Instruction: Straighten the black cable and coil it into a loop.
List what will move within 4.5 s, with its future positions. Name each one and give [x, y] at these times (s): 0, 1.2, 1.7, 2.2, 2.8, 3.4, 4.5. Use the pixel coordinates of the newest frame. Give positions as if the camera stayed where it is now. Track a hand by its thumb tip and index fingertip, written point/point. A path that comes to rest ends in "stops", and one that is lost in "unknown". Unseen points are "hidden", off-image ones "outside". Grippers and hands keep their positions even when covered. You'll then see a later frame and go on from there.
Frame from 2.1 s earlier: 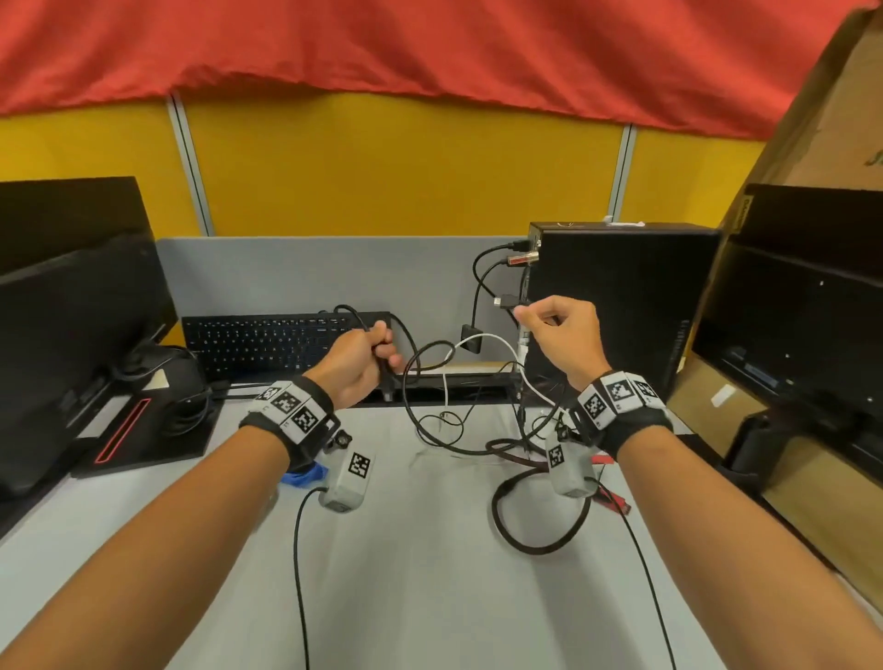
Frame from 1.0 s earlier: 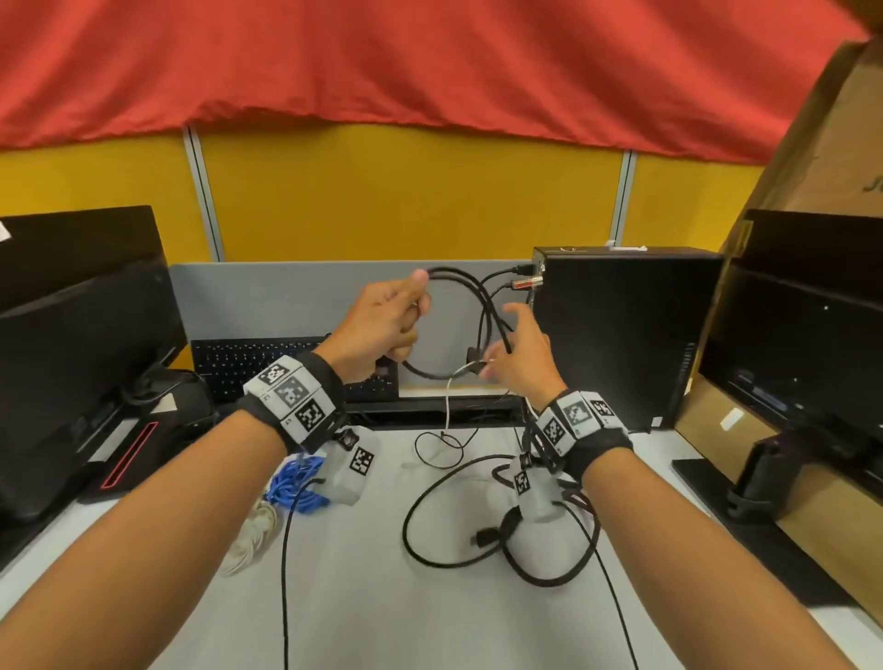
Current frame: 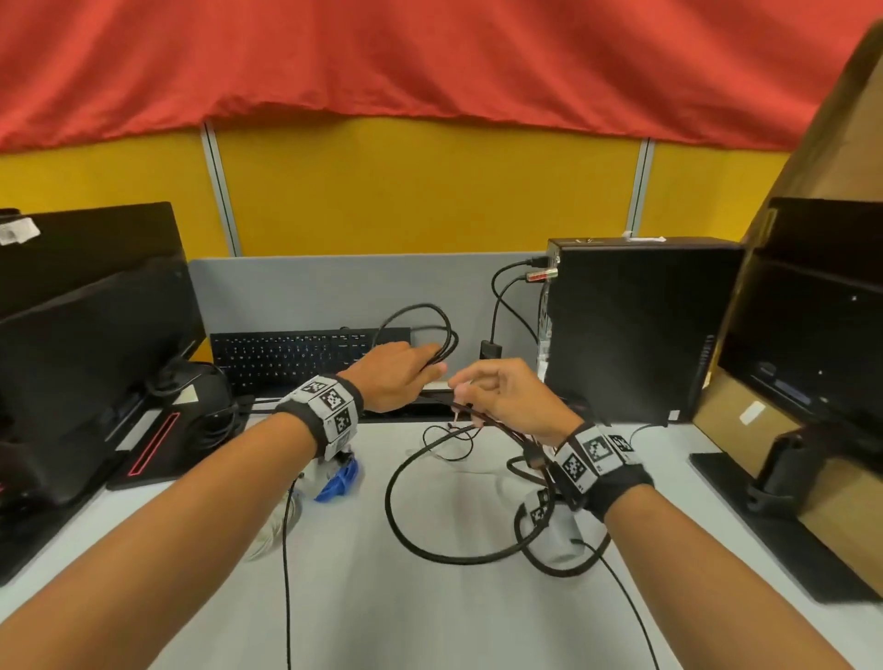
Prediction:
black HDMI cable: [441, 352] [445, 311] [397, 284] [423, 312] [455, 339] [424, 361] [398, 336]
left hand: [443, 365]/[429, 370] [385, 270]/[380, 294] [333, 249]/[341, 281] [380, 305]/[400, 333] [433, 331]/[424, 371] [405, 301]/[395, 336] [350, 293]/[353, 321]
right hand: [457, 387]/[451, 387] [490, 375]/[479, 350] [486, 396]/[473, 402] [478, 390]/[454, 387] [453, 357]/[421, 363] [451, 348]/[444, 352] [489, 350]/[490, 365]

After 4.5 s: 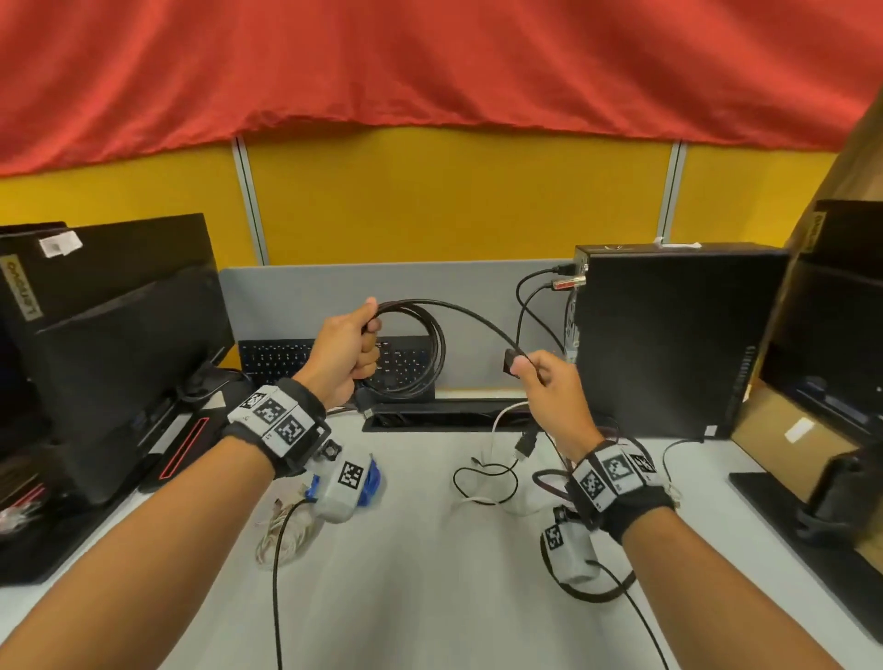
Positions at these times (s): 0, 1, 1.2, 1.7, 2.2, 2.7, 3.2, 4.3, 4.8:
black HDMI cable: [421, 345] [462, 392] [476, 400] [451, 400] [465, 397] [450, 388] [453, 400] [439, 397] [445, 389]
left hand: [373, 302]/[375, 330] [405, 345]/[430, 358] [411, 376]/[430, 386] [435, 348]/[446, 379] [408, 362]/[423, 381] [427, 335]/[441, 367] [447, 348]/[446, 382] [435, 342]/[434, 375] [413, 334]/[438, 361]
right hand: [514, 360]/[515, 375] [463, 358]/[478, 370] [473, 366]/[489, 376] [447, 364]/[467, 369] [463, 360]/[485, 367] [455, 351]/[466, 350] [504, 303]/[519, 324] [444, 366]/[452, 367] [464, 354]/[478, 364]

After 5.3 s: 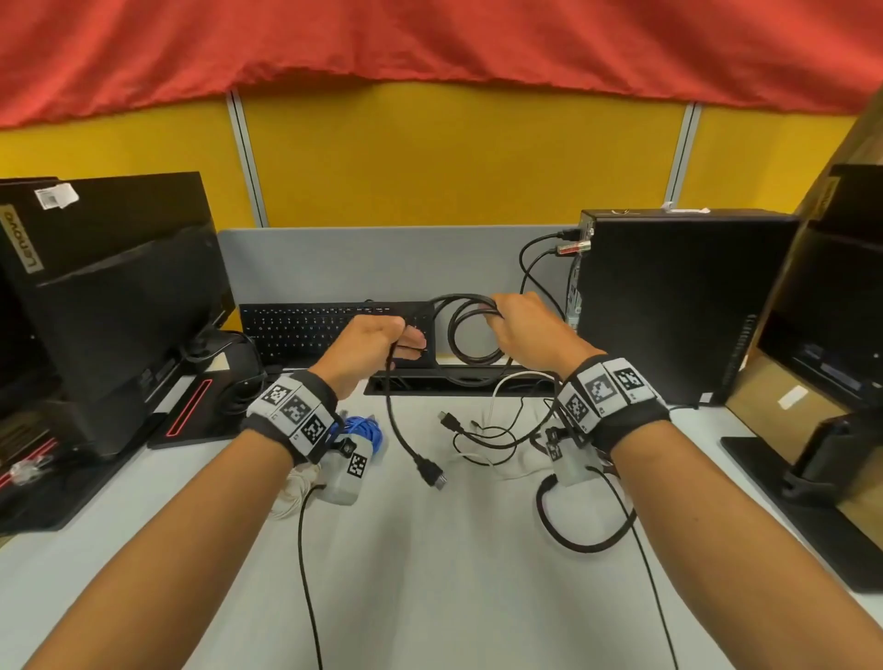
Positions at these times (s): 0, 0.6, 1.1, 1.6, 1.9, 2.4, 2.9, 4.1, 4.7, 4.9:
black HDMI cable: [469, 336] [457, 348] [472, 366] [453, 369] [453, 363] [440, 324] [448, 324] [449, 350] [451, 354] [450, 359]
left hand: [400, 318]/[423, 336] [436, 295]/[429, 328] [406, 303]/[403, 327] [450, 309]/[466, 335] [444, 303]/[450, 325] [399, 281]/[410, 296] [410, 293]/[420, 310] [423, 304]/[437, 340] [433, 304]/[436, 340] [435, 305]/[436, 342]
right hand: [488, 313]/[495, 329] [469, 317]/[477, 334] [491, 334]/[491, 346] [467, 327]/[470, 345] [462, 321]/[477, 340] [458, 341]/[476, 340] [473, 335]/[474, 307] [493, 326]/[461, 303] [464, 340]/[440, 308] [466, 338]/[442, 313]

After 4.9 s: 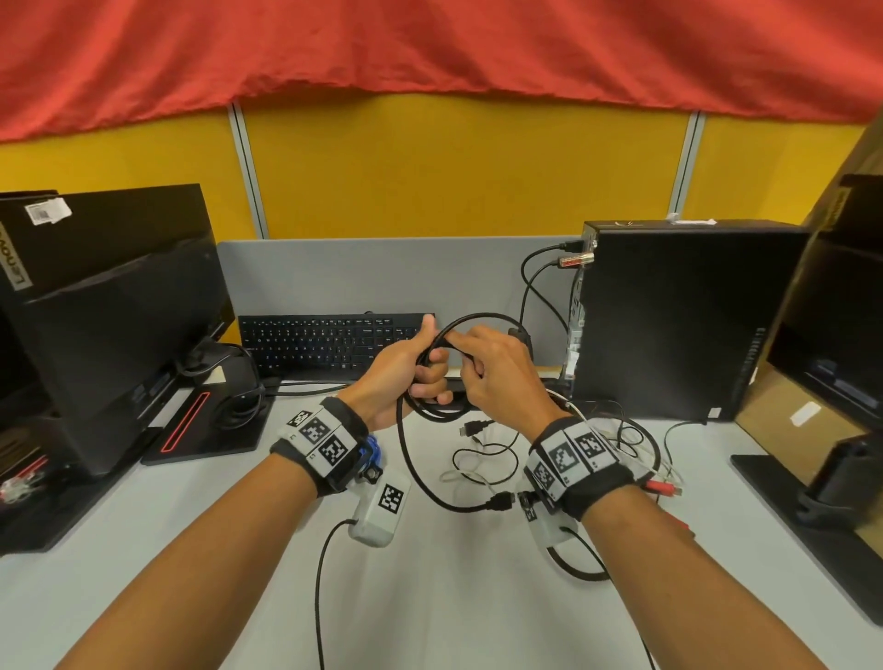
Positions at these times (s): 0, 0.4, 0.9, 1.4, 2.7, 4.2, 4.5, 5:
black HDMI cable: [448, 376] [452, 367] [451, 356] [445, 355] [446, 379] [408, 372] [386, 390] [428, 422]
left hand: [433, 320]/[435, 359] [436, 323]/[436, 351] [424, 309]/[428, 339] [417, 314]/[418, 341] [424, 337]/[434, 359] [386, 310]/[384, 338] [378, 327]/[379, 355] [438, 347]/[434, 405]
right hand: [465, 354]/[441, 328] [470, 358]/[452, 346] [449, 359]/[431, 377] [454, 392]/[456, 347] [468, 358]/[454, 331] [454, 450]/[458, 444] [474, 438]/[483, 429] [470, 397]/[436, 383]

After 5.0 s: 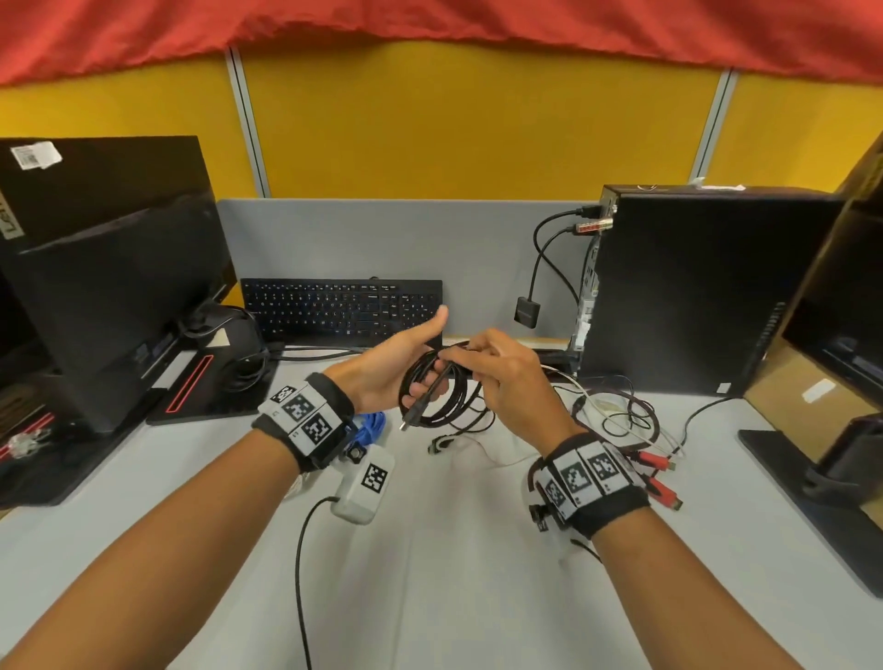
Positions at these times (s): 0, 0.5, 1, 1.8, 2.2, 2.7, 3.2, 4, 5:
black HDMI cable: [437, 388] [447, 358] [448, 349] [453, 361] [454, 368] [451, 358] [398, 314] [436, 298] [476, 334]
left hand: [449, 311]/[444, 371] [429, 299]/[407, 337] [415, 306]/[404, 341] [431, 322]/[419, 354] [430, 326]/[423, 358] [431, 322]/[424, 352] [365, 276]/[365, 308] [378, 278]/[397, 317] [434, 286]/[451, 341]
right hand: [480, 364]/[445, 349] [463, 369]/[465, 323] [512, 321]/[499, 341] [499, 320]/[484, 334] [490, 341]/[464, 351] [453, 376]/[452, 351] [468, 385]/[473, 379] [503, 316]/[498, 321] [455, 355]/[478, 321]

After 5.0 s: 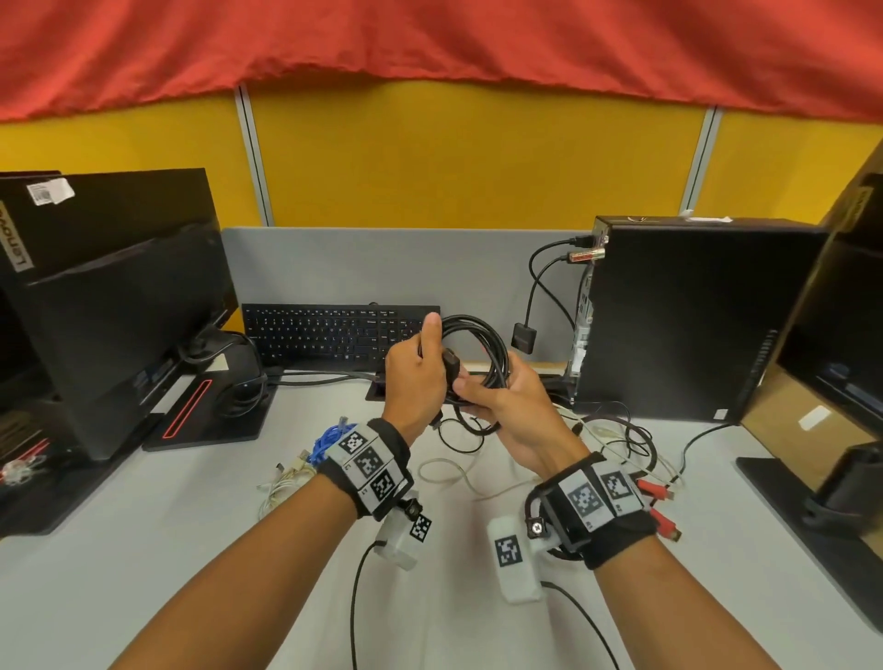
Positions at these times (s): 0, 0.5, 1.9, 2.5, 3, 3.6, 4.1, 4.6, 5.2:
black HDMI cable: [472, 362] [456, 404] [445, 410] [449, 388] [450, 388] [476, 380] [477, 371] [453, 379] [445, 394]
left hand: [431, 315]/[447, 369] [456, 341]/[446, 390] [408, 390]/[420, 413] [427, 379]/[437, 368] [421, 344]/[450, 384] [425, 405]/[420, 426] [449, 391]/[432, 410] [447, 390]/[442, 380] [416, 389]/[425, 345]
right hand: [451, 383]/[474, 349] [458, 389]/[458, 391] [464, 371]/[452, 373] [480, 348]/[462, 368] [476, 352]/[469, 368] [499, 349]/[497, 360] [499, 342]/[501, 367] [480, 348]/[472, 358] [470, 344]/[475, 348]

